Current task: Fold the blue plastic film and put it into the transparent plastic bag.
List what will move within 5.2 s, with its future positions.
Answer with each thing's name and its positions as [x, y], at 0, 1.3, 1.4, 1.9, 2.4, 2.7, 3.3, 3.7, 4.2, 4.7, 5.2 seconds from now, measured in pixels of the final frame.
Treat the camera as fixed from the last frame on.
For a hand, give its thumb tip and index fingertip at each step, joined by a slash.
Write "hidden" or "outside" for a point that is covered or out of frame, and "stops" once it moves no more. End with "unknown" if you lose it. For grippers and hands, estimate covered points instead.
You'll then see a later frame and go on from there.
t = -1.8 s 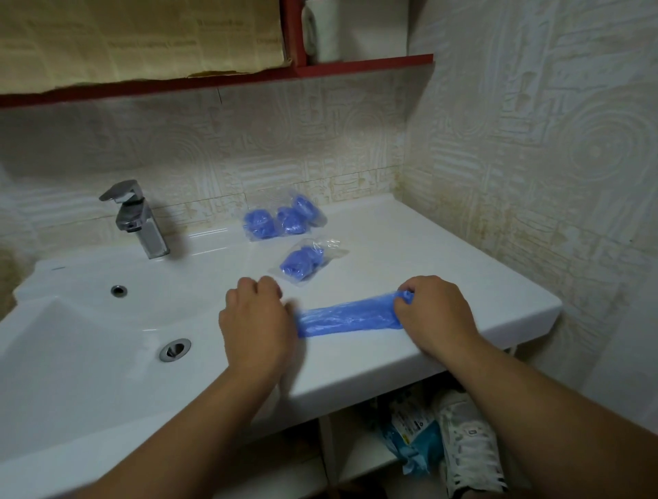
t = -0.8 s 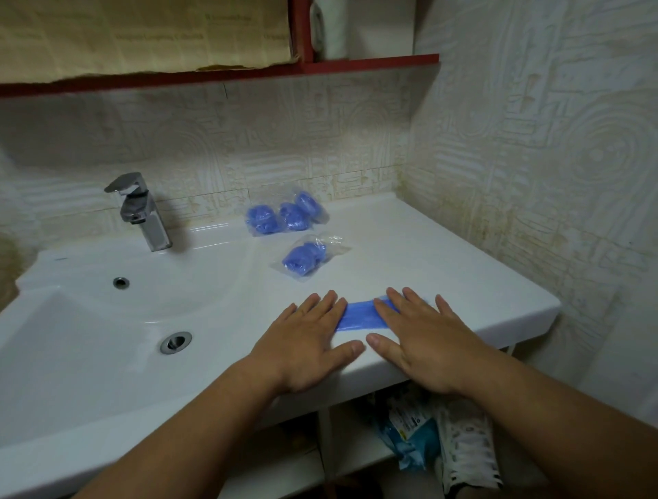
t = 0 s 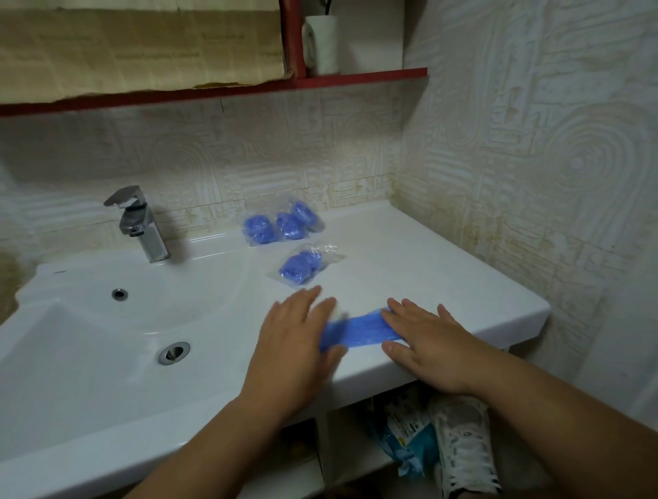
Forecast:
blue plastic film: [359, 329] [344, 326] [337, 326] [370, 323] [361, 326] [355, 325] [363, 336] [372, 338] [369, 332] [367, 317] [365, 319]
left hand: [346, 344]/[334, 300] [287, 314]/[280, 318] [266, 322]/[264, 315] [375, 366]/[365, 311] [373, 373]/[355, 310] [360, 354]/[326, 305] [343, 330]/[361, 332] [365, 336]/[372, 329] [375, 350]/[365, 326] [368, 323]/[364, 328] [375, 336]/[365, 326]
right hand: [383, 338]/[379, 302] [385, 300]/[381, 303] [385, 300]/[381, 301] [390, 301]/[388, 295] [359, 351]/[367, 307] [368, 352]/[380, 304] [400, 307]/[385, 302] [397, 330]/[374, 314] [387, 381]/[370, 356] [375, 340]/[386, 352] [382, 360]/[370, 347]

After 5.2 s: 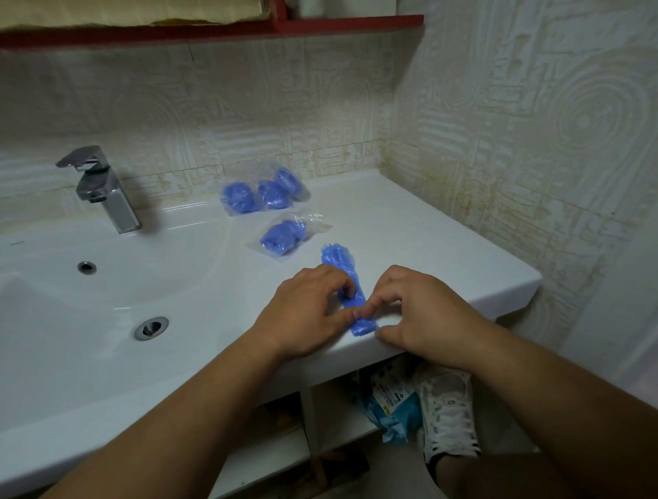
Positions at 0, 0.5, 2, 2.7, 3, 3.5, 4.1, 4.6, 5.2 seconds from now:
blue plastic film: [352, 290] [353, 288] [356, 286] [353, 281] [361, 300] [357, 300] [357, 307] [350, 305] [347, 312]
left hand: [362, 308]/[351, 298] [354, 314]/[356, 304] [357, 300]/[352, 312] [346, 300]/[356, 300] [351, 301]/[359, 304] [354, 306]/[349, 301] [351, 306]/[346, 302] [353, 311]/[347, 303] [340, 302]/[333, 314]
right hand: [369, 333]/[356, 319] [366, 308]/[366, 318] [364, 290]/[371, 308] [358, 301]/[347, 295] [368, 308]/[363, 316] [362, 297]/[355, 300] [357, 303]/[359, 311] [354, 301]/[349, 295] [354, 296]/[354, 300]

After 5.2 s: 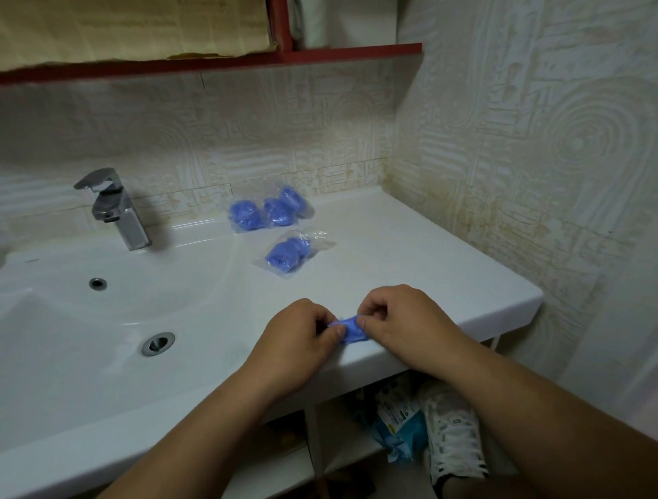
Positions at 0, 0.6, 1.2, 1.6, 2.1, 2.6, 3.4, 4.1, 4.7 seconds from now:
blue plastic film: [351, 329] [339, 326] [383, 284] [355, 328] [324, 314] [350, 312] [356, 336] [363, 330] [363, 346]
transparent zip bag with blue bundles: [293, 253] [293, 253] [318, 310] [323, 321] [313, 316] [340, 330] [344, 360] [350, 346] [348, 360]
left hand: [343, 319]/[337, 331] [323, 300]/[320, 306] [325, 334]/[312, 286] [341, 352]/[339, 284] [342, 330]/[344, 308] [354, 301]/[349, 283] [350, 301]/[357, 307] [318, 280]/[327, 282] [339, 289]/[347, 294]
right hand: [357, 314]/[357, 317] [336, 320]/[329, 317] [383, 280]/[381, 285] [342, 319]/[343, 312] [330, 310]/[328, 319] [354, 280]/[348, 286] [367, 300]/[368, 283] [373, 294]/[373, 267] [345, 295]/[344, 293]

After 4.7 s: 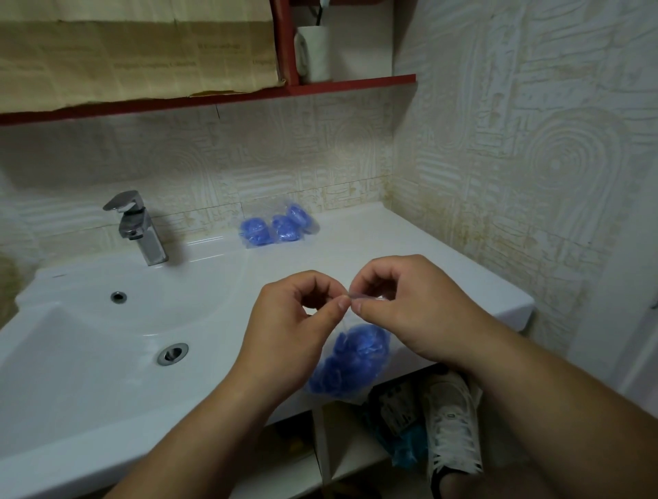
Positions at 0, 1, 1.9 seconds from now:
blue plastic film: [364, 344] [337, 324] [341, 267]
transparent zip bag with blue bundles: [351, 352] [328, 334] [337, 286]
left hand: [343, 295]/[350, 298] [296, 281]/[301, 281] [308, 264]/[294, 254]
right hand: [348, 300]/[347, 298] [373, 291]/[374, 299] [349, 311]/[345, 309]

